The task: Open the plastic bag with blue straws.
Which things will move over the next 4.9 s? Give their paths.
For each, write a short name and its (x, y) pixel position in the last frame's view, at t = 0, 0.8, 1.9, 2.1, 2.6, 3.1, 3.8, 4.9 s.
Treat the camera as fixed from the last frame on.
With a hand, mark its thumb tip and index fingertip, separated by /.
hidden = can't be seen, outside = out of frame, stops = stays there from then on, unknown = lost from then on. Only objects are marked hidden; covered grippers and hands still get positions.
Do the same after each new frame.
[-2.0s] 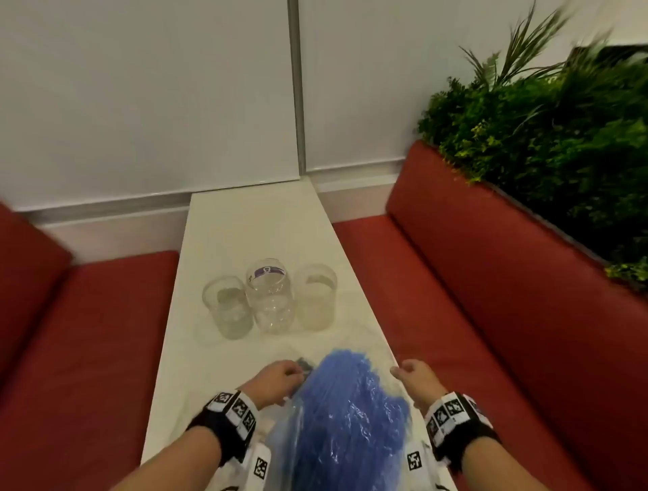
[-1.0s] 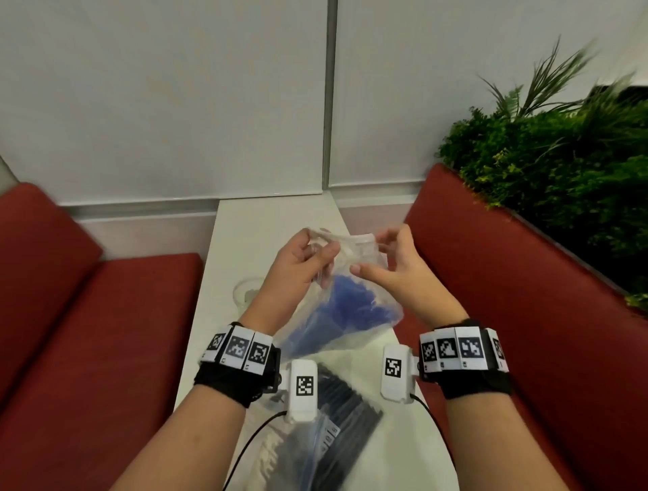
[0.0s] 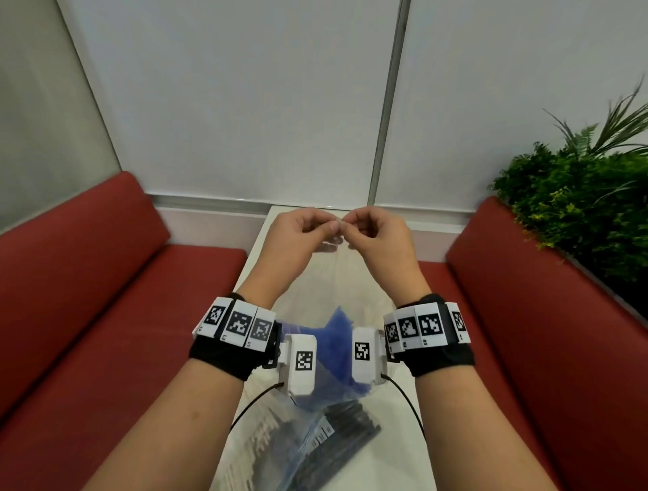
clear plastic bag of blue straws: (329, 339) (336, 335) (305, 322) (302, 324) (313, 319) (305, 345) stops
left hand: (334, 225)/(340, 224) (337, 214)/(344, 218) (322, 265)/(313, 284) (315, 273)/(300, 280) (279, 271)/(278, 266) (287, 303)/(281, 319) (294, 342)/(302, 330) (300, 301)/(304, 314)
right hand: (339, 224)/(342, 225) (342, 219)/(341, 234) (313, 286)/(316, 281) (310, 288)/(315, 289) (363, 289)/(361, 284) (331, 316)/(328, 325) (343, 349)/(344, 320) (340, 320)/(338, 326)

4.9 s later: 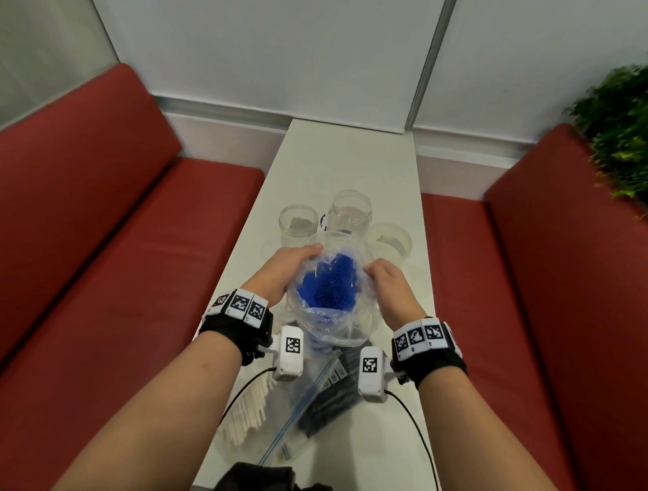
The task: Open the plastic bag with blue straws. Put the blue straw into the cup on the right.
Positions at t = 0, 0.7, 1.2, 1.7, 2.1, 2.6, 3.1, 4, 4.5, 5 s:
clear plastic bag of blue straws: (330, 292) (336, 302) (340, 307) (340, 302) (338, 303) (329, 312) (329, 321) (348, 328) (357, 328) (350, 326)
left hand: (323, 245)/(326, 259) (332, 244)/(340, 261) (316, 249)/(309, 284) (326, 320)/(336, 279) (304, 316)/(324, 292) (315, 306)/(322, 296) (279, 327)/(285, 318) (274, 296)/(283, 303) (278, 297)/(287, 304) (276, 288)/(274, 300)
right hand: (368, 269)/(364, 277) (365, 264)/(356, 280) (376, 282)/(368, 292) (369, 296)/(364, 282) (357, 299)/(363, 289) (340, 323)/(346, 286) (338, 335)/(352, 314) (320, 333)/(326, 300) (312, 320)/(304, 314) (293, 271)/(290, 268)

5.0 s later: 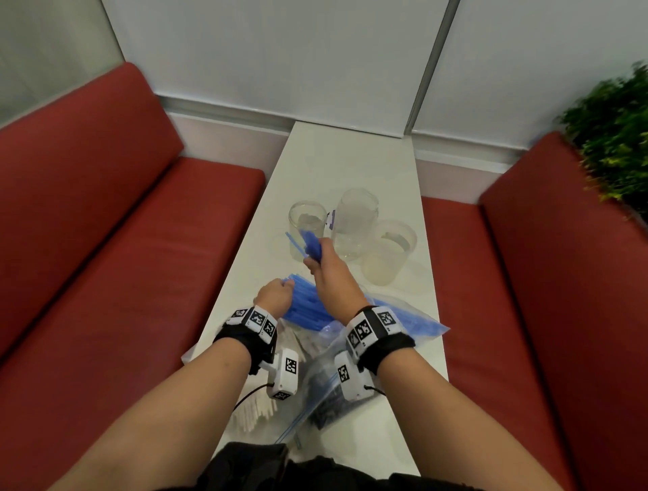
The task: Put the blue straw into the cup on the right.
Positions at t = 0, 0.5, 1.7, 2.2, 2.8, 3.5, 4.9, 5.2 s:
clear plastic bag of blue straws: (359, 316) (386, 325) stops
bunch of blue straws: (313, 251) (371, 209) (329, 211) (240, 187) (218, 218) (231, 239) (404, 230) (425, 212)
single blue straw: hidden (288, 236) (288, 236) (267, 231) (257, 229) (248, 217) hidden hidden
left hand: (289, 279)/(287, 291) (327, 248)/(350, 270) (321, 191)/(348, 216) (263, 166)/(252, 195) (234, 199)/(226, 223) (244, 220)/(240, 238) (419, 251)/(405, 252) (382, 221)/(391, 264)
right hand: (311, 258)/(309, 255) (368, 186)/(369, 179) (316, 230)/(321, 235) (249, 249)/(270, 250) (285, 266)/(282, 268) (269, 265)/(274, 264) (394, 201)/(378, 213) (423, 159)/(432, 184)

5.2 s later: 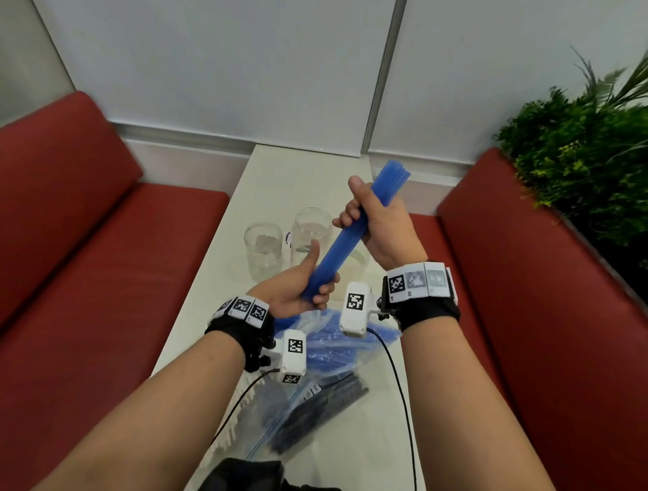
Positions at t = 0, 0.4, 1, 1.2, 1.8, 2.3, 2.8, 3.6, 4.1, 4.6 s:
clear plastic bag of blue straws: (332, 342) (332, 342) (332, 342) (332, 342) (314, 322) (316, 327) (312, 336) stops
bunch of blue straws: (354, 231) (343, 229) (338, 234) (340, 219) (350, 246) (340, 261) stops
bunch of blue straws: hidden hidden hidden hidden hidden hidden hidden (263, 292) (282, 260) (323, 231)
left hand: (322, 240)/(334, 281) (326, 267)/(333, 273) (307, 263)/(309, 271) (286, 248)/(300, 256) (292, 323)/(294, 303) (274, 314)/(281, 316) (274, 312)/(274, 310) (205, 213)/(240, 226) (282, 291)/(294, 302) (282, 283)/(293, 293)
right hand: (349, 182)/(359, 204) (323, 199)/(338, 214) (325, 222)/(328, 227) (335, 204)/(335, 208) (342, 240)/(349, 243) (336, 243)/(357, 229) (298, 302)/(290, 284) (272, 303)/(283, 310) (273, 275)/(276, 279) (310, 219)/(308, 226)

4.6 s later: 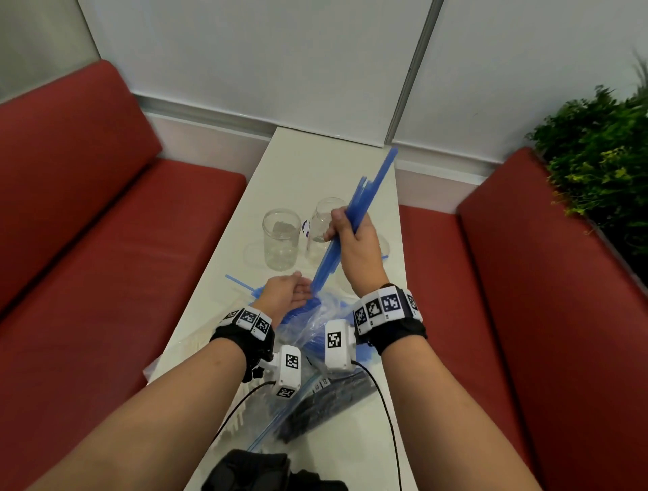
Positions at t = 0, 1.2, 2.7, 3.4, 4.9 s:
clear plastic bag of blue straws: (319, 329) (319, 329) (337, 324) (331, 319) (314, 335)
bunch of blue straws: (349, 225) (358, 242) (394, 217) (371, 243) (367, 253)
left hand: (300, 274)/(310, 285) (343, 293)/(335, 300) (279, 298)/(289, 295) (281, 301)/(290, 306) (307, 243)/(279, 247)
right hand: (337, 211)/(334, 219) (346, 197)/(354, 216) (389, 211)/(389, 215) (360, 227)/(387, 221) (294, 299)/(295, 300)

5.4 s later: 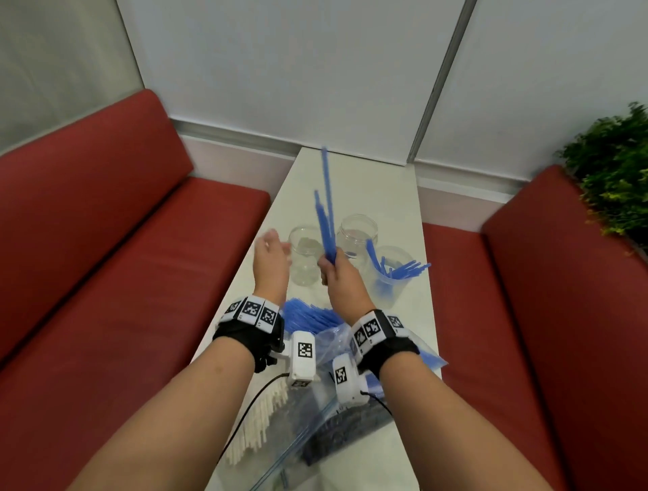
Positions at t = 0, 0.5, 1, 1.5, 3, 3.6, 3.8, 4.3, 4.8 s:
clear plastic bag of blue straws: (339, 342) (339, 342) (339, 342) (339, 342) (361, 336) (359, 341) (359, 345) (351, 348) (350, 348)
bunch of blue straws: (327, 233) (392, 176) (397, 194) (388, 224) (400, 259) (407, 266) stops
left hand: (271, 231)/(280, 235) (330, 268)/(354, 291) (354, 271)/(369, 280) (366, 272)/(381, 281) (332, 335)/(334, 318) (328, 325)/(327, 321) (325, 328)/(324, 327) (316, 305)/(314, 305) (322, 296)/(317, 285)
right hand: (323, 258)/(320, 265) (376, 177)/(371, 182) (382, 192)/(382, 183) (369, 203)/(377, 211) (393, 247)/(404, 244) (394, 248)/(400, 243) (398, 241)/(415, 227) (350, 300)/(341, 281) (332, 309)/(331, 309)

